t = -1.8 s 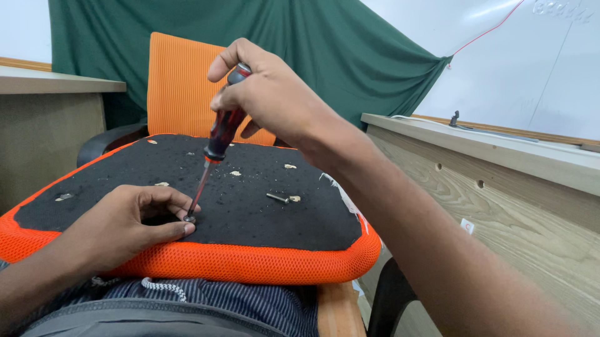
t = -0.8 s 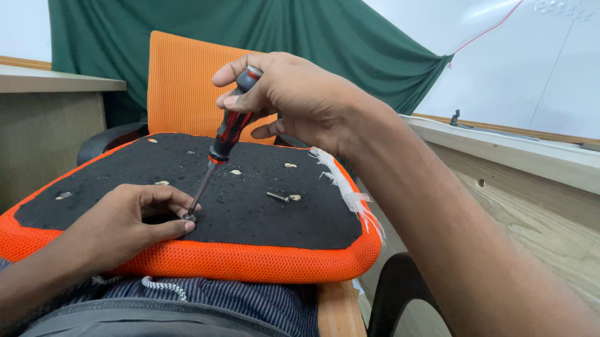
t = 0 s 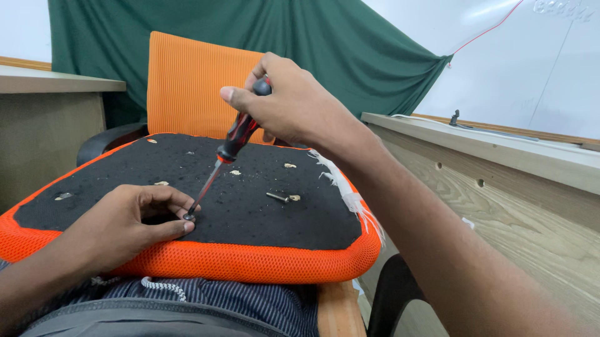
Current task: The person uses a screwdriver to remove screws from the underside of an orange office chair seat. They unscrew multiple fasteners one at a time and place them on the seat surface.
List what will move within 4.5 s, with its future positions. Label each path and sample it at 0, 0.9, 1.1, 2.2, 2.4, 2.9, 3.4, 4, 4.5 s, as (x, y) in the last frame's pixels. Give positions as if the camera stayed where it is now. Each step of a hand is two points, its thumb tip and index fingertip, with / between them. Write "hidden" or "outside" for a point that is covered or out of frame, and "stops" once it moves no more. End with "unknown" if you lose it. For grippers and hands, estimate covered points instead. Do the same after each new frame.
right hand: (233, 96)/(256, 98) (234, 93)/(261, 93) (223, 87)/(231, 81) (229, 85)/(246, 95) (220, 84)/(232, 92) (224, 90)/(221, 82) (227, 89)/(239, 91) (241, 97)/(272, 117) (239, 96)/(258, 102)

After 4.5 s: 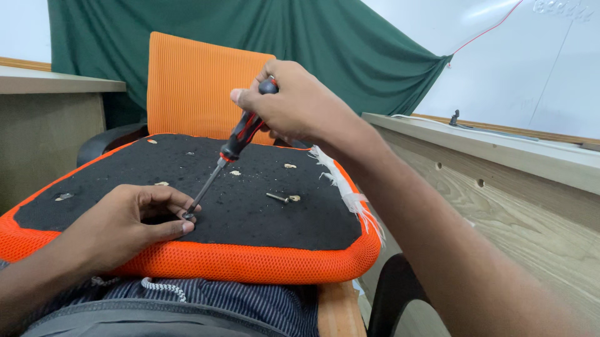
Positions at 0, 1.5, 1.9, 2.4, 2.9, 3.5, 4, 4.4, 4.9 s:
red and black screwdriver: (231, 150) (224, 146) (214, 144) (226, 150) (225, 147) (216, 143) stops
right hand: (238, 96)/(257, 102) (227, 96)/(248, 103) (214, 99)/(229, 108) (221, 92)/(256, 96) (228, 89)/(243, 97) (202, 89)/(207, 79) (208, 87)/(222, 86) (213, 83)/(221, 88) (216, 83)/(226, 101)

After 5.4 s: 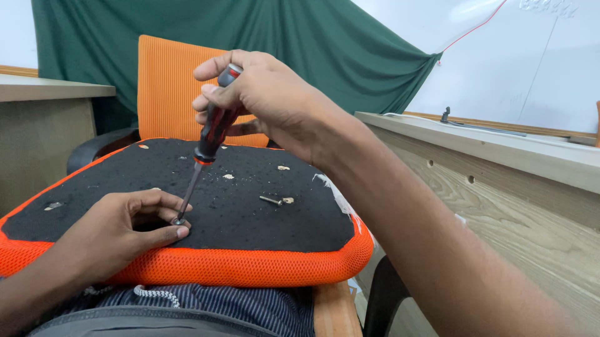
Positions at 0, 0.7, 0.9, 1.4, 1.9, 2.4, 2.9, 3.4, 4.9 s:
red and black screwdriver: (207, 148) (210, 149) (201, 149) (196, 145) (199, 144) (200, 146) (181, 141) (194, 155) (278, 168)
short dark screw: (178, 224) (180, 224) (179, 223) (180, 227) (181, 226) (179, 227) (189, 226) (195, 229) hidden
left hand: (183, 235)/(181, 220) (183, 233)/(181, 216) (184, 232)/(180, 216) (178, 212)/(188, 209) (187, 204)/(190, 205) (189, 207)/(187, 207) (192, 203)/(189, 202) (208, 216)/(206, 216) (205, 195)/(198, 188)
right hand: (197, 84)/(204, 82) (205, 96)/(230, 97) (200, 103)/(208, 95) (183, 93)/(208, 77) (190, 81)/(206, 80) (189, 82)/(204, 92) (182, 84)/(188, 78) (178, 133)/(194, 115) (272, 131)/(272, 143)

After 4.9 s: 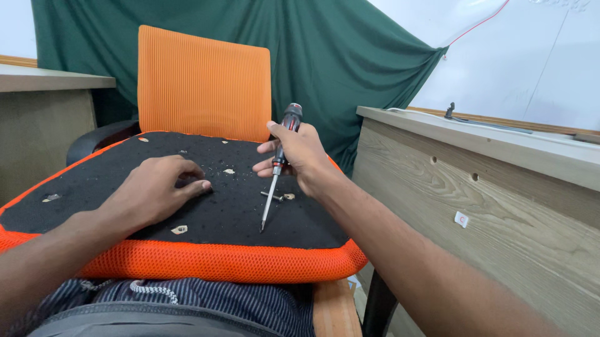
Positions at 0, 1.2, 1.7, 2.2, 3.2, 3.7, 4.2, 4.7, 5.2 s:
red and black screwdriver: (279, 161) (289, 172) (293, 160) (232, 140) (297, 158) (338, 179) (350, 177) (291, 109) (195, 114)
orange chair seat with black underside: (197, 203) (197, 203) (197, 203) (195, 203) (186, 212) (193, 211) (190, 219) (174, 230) (174, 230)
short dark screw: hidden (202, 210) (250, 199) (250, 199) (250, 199) (250, 199) (250, 199) (250, 199) hidden
left hand: (205, 188)/(197, 181) (202, 215)/(204, 208) (204, 187)/(209, 175) (75, 184)/(66, 196) (94, 179)/(67, 206) (92, 174)/(81, 186) (64, 174)/(56, 179) (94, 169)/(94, 160) (133, 172)/(152, 169)
right hand: (273, 123)/(273, 135) (296, 137)/(292, 147) (302, 117)/(295, 129) (235, 109)/(230, 113) (284, 143)/(288, 158) (322, 166)/(325, 176) (326, 167)/(338, 180) (281, 87)/(288, 107) (178, 120)/(194, 127)

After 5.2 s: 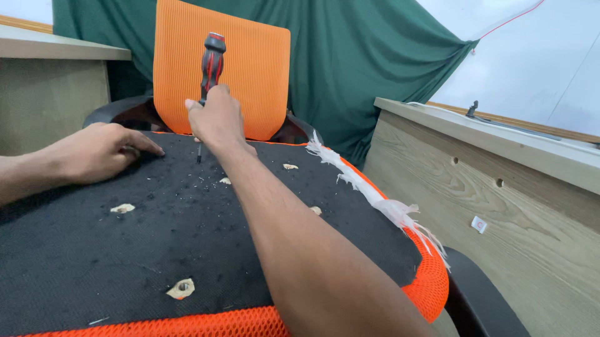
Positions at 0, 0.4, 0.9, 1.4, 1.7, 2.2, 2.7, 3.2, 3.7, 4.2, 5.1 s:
red and black screwdriver: (206, 94) (185, 103) (171, 105) (170, 101) (165, 98) (167, 95) (144, 88) (157, 91) (167, 95) stops
left hand: (136, 156)/(156, 154) (137, 154)/(143, 150) (132, 154)/(145, 152) (142, 158)/(151, 152) (152, 154)/(153, 146) (157, 154)/(152, 147) (146, 142)/(154, 141) (148, 140)/(153, 128) (159, 135)/(167, 133) (158, 137)/(165, 130) (154, 140)/(158, 131)
right hand: (187, 100)/(205, 108) (170, 109)/(179, 119) (153, 113)/(170, 121) (149, 114)/(172, 120) (145, 117)/(168, 125) (148, 84)/(164, 94) (130, 86)/(137, 90) (143, 93)/(155, 96) (160, 97)/(164, 93) stops

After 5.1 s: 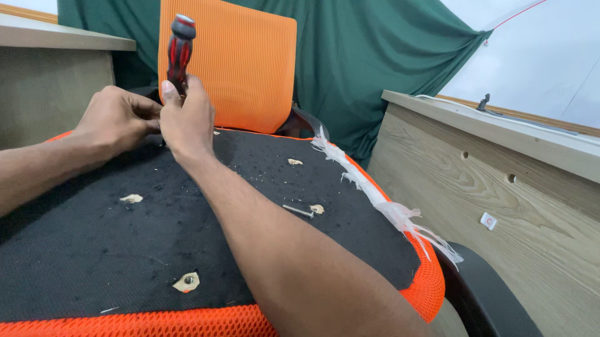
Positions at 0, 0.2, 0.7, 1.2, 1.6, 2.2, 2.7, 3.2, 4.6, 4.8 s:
red and black screwdriver: (175, 80) (174, 80) (165, 76) (172, 79) (174, 79) (180, 82) (173, 78) (181, 81) (188, 83) (179, 78)
right hand: (165, 81)/(175, 77) (158, 83)/(168, 83) (159, 81)/(165, 81) (164, 83)/(167, 90) (160, 83)/(168, 89) (163, 81)/(171, 96) (165, 81)/(168, 91) (170, 81)/(176, 88) (174, 78)/(174, 94) (171, 79)/(169, 90)

